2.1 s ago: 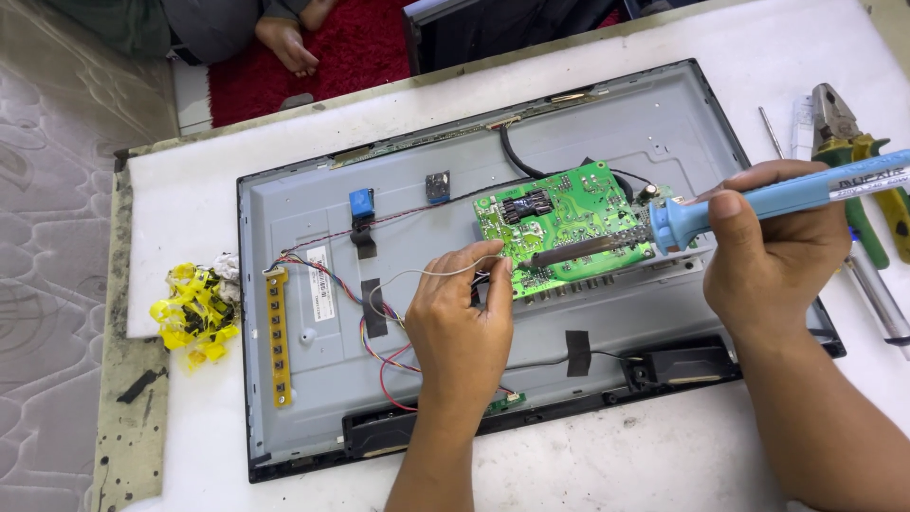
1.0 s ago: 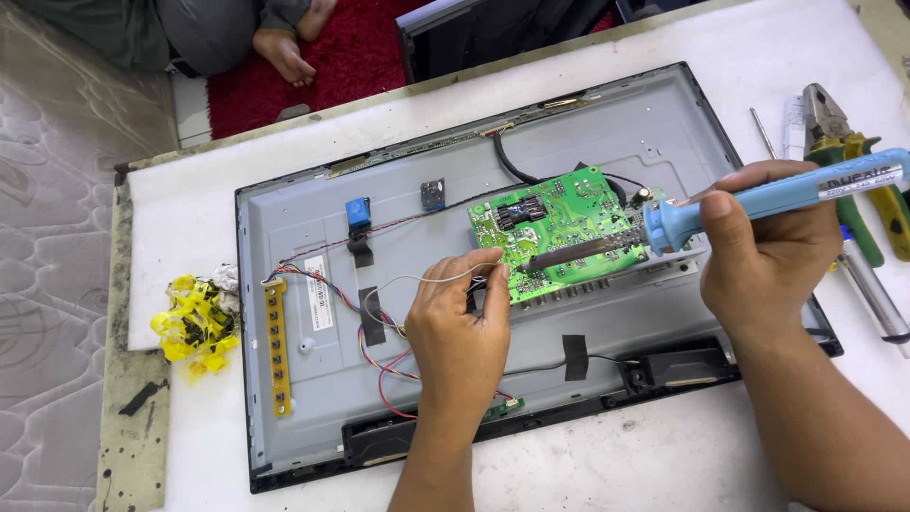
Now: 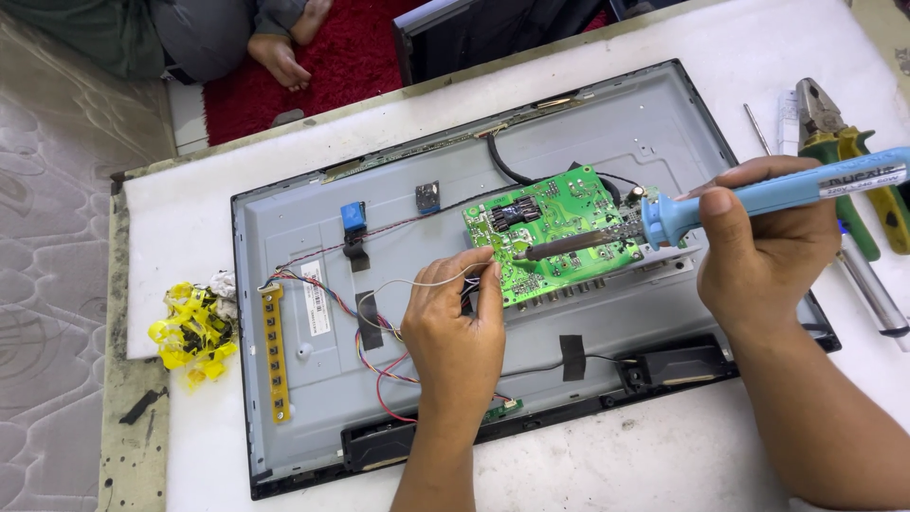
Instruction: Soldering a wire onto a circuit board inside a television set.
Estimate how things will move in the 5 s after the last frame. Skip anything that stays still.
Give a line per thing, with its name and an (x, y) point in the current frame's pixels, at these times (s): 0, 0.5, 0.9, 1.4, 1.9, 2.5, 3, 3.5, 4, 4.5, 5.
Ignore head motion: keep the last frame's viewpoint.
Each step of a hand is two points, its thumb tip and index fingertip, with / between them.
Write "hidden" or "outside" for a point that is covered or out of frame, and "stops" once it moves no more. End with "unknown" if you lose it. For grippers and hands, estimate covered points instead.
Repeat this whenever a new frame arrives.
blue soldering iron: (711, 210) (696, 215) (694, 214) (690, 222) (681, 224) (672, 209) (658, 196) (651, 200) stops
thin silver solder wire: (404, 282) (406, 280) (406, 283) (407, 289) (406, 285) (400, 300) (375, 228) (385, 234) stops
left hand: (488, 266)/(491, 256) (489, 266)/(492, 254) (486, 270)/(487, 259) (483, 270)/(483, 260) (484, 270)/(485, 261) (464, 272)/(464, 264) (434, 236)/(441, 235) (453, 239)/(457, 230) stops
right hand: (712, 188)/(728, 182) (694, 195)/(712, 185) (693, 198)/(709, 187) (683, 209)/(697, 196) (679, 211)/(693, 196) (669, 201)/(684, 185) (665, 190)/(672, 176) (667, 191)/(669, 177) (662, 187)/(664, 177) (658, 194)/(661, 180) (667, 190)/(669, 179)

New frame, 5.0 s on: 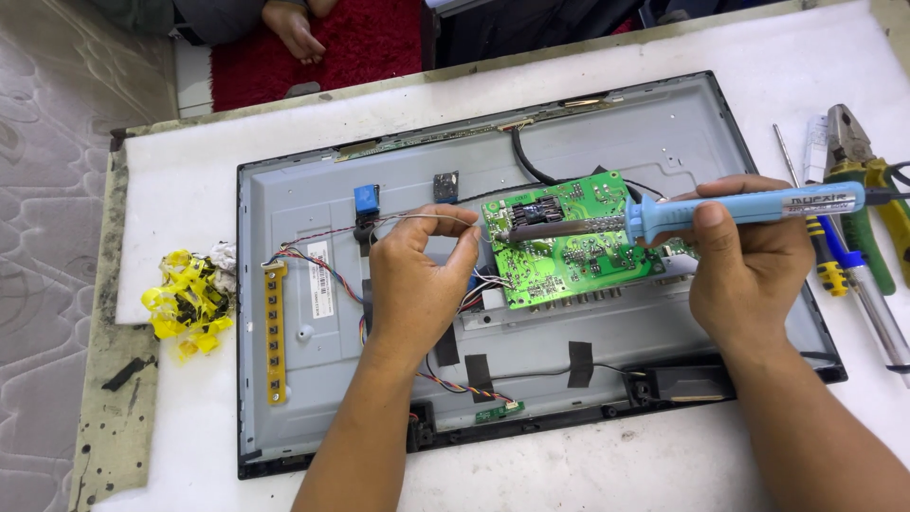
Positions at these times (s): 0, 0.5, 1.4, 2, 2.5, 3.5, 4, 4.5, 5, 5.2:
blue soldering iron: (682, 216) (695, 214) (707, 220) (709, 219) (706, 222) (726, 218) (712, 221) (715, 221) (706, 224) (719, 228)
left hand: (471, 230)/(476, 224) (474, 233)/(479, 226) (477, 231)/(483, 224) (485, 232)/(488, 223) (485, 233)/(491, 225) (489, 238)/(496, 232) (487, 238)/(494, 233) (487, 238)/(494, 231) (476, 233)/(485, 221) (460, 226)/(466, 209)
right hand: (707, 203)/(707, 192) (720, 202)/(719, 192) (731, 204)/(735, 196) (726, 205)/(731, 195) (727, 209)/(734, 197) (749, 200)/(757, 190) (733, 204)/(741, 195) (739, 205)/(744, 195) (725, 209)/(732, 201) (737, 215)/(742, 206)

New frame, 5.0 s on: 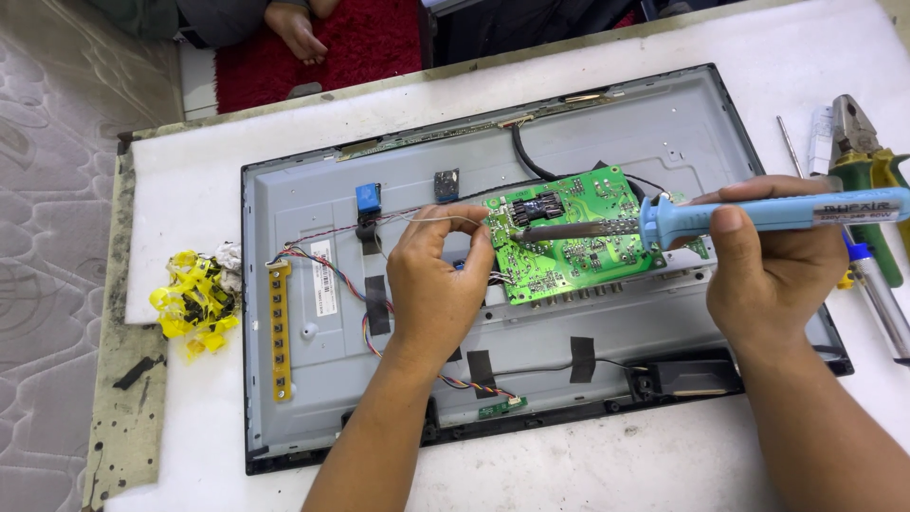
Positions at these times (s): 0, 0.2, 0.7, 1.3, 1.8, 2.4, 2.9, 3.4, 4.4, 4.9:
blue soldering iron: (707, 219) (719, 223) (720, 250) (713, 265) (711, 267) (696, 305) (712, 269) (706, 274) (708, 293) (715, 265)
thin silver solder wire: (417, 219) (406, 209) (421, 200) (422, 205) (421, 206) (419, 204) (416, 204) (416, 205) stops
left hand: (476, 230)/(485, 218) (461, 223)/(466, 207) (480, 220)/(492, 208) (481, 222)/(493, 211) (480, 222)/(493, 212) (478, 222)/(489, 212) (470, 220)/(483, 209) (470, 220)/(482, 209) (473, 220)/(485, 211) (488, 229)/(492, 212)
right hand: (725, 203)/(732, 195) (736, 209)/(743, 200) (711, 232)/(748, 229) (707, 246)/(743, 249) (706, 249)/(750, 248) (666, 292)/(727, 303) (702, 248)/(746, 265) (697, 259)/(740, 270) (704, 288)/(748, 290) (710, 251)/(768, 246)

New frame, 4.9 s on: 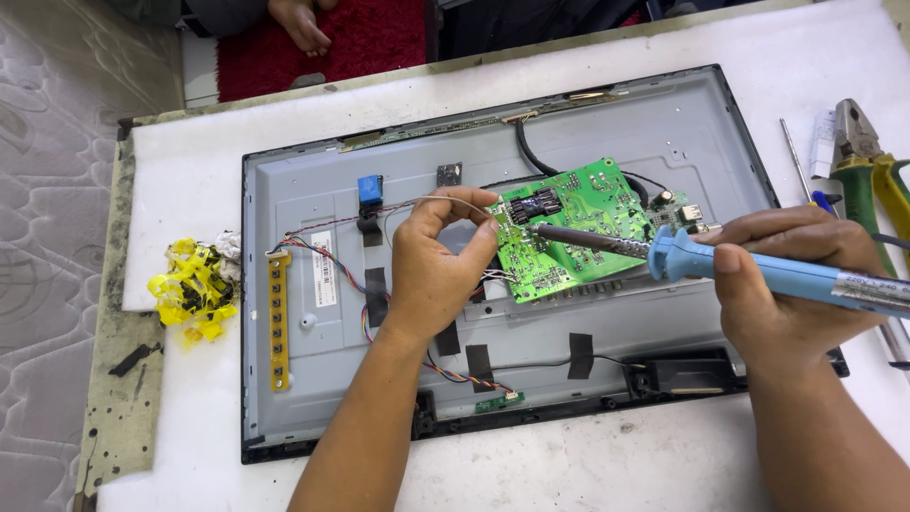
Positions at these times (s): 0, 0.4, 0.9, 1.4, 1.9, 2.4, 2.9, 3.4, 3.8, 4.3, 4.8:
right hand: (711, 249)/(769, 245) (702, 240)/(739, 244) (697, 238)/(731, 241) (706, 229)/(745, 227) (719, 222)/(746, 223) (718, 225)/(750, 222) (714, 226)/(746, 225) (720, 223)/(743, 224) (716, 221)/(741, 224) (723, 222)/(750, 222) (731, 220)/(755, 222)

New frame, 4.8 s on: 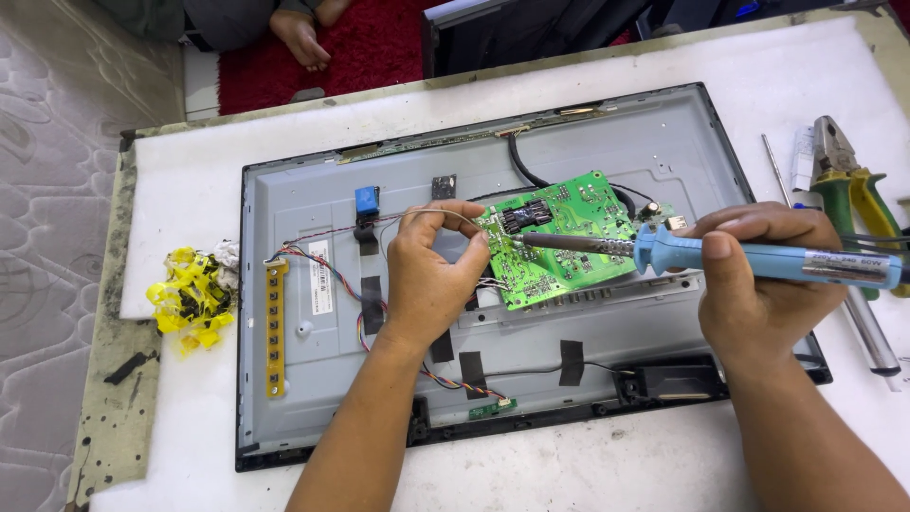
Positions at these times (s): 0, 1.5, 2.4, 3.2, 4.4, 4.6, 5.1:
blue soldering iron: (704, 255) (695, 257) (698, 254) (703, 252) (685, 263) (695, 264) (697, 260)
left hand: (478, 235)/(482, 219) (485, 236)/(486, 221) (490, 235)/(489, 225) (496, 231)/(497, 219) (481, 235)/(485, 216) stops
right hand: (711, 228)/(734, 229) (697, 237)/(722, 235) (702, 234)/(728, 234) (709, 229)/(735, 230) (688, 248)/(711, 241) (700, 246)/(726, 239) (701, 246)/(726, 235)

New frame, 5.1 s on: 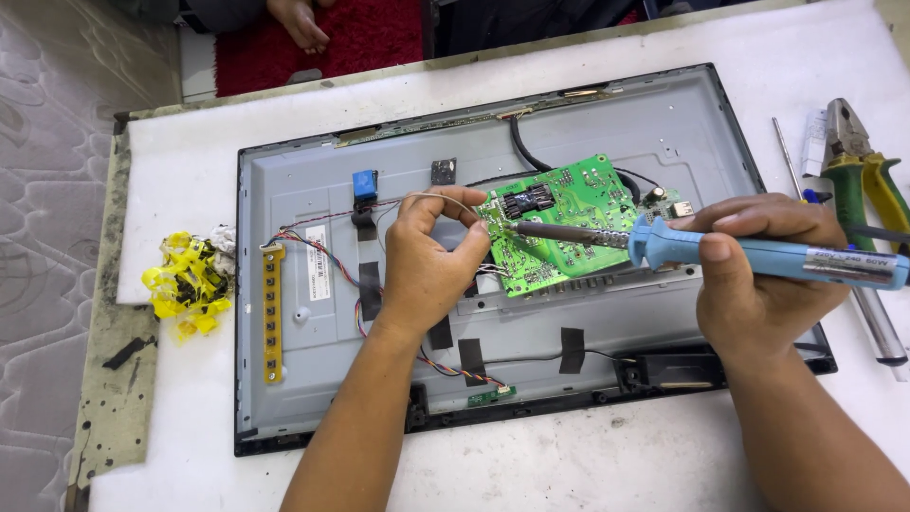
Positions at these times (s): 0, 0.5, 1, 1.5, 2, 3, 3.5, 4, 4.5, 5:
blue soldering iron: (702, 249) (695, 248) (727, 235) (732, 227) (728, 234) (724, 233) (728, 239) stops
thin silver solder wire: (418, 195) (417, 196) (429, 197) (437, 198) (432, 201) (430, 202) (441, 204) (433, 201) stops
left hand: (477, 225)/(482, 208) (478, 220)/(481, 199) (495, 224)/(497, 206) (508, 228)/(507, 209) (498, 224)/(498, 211) (498, 229)/(500, 218) (505, 243)/(508, 237) (498, 234)/(502, 217) (504, 228)/(503, 216) (497, 223)/(499, 206)
right hand: (707, 234)/(733, 223) (700, 233)/(726, 222) (745, 210)/(762, 210) (764, 201)/(781, 203) (756, 209)/(775, 207) (761, 205)/(779, 205) (760, 205)/(770, 206) (763, 204)/(777, 207) (766, 203)/(776, 208) (769, 207)/(783, 208)

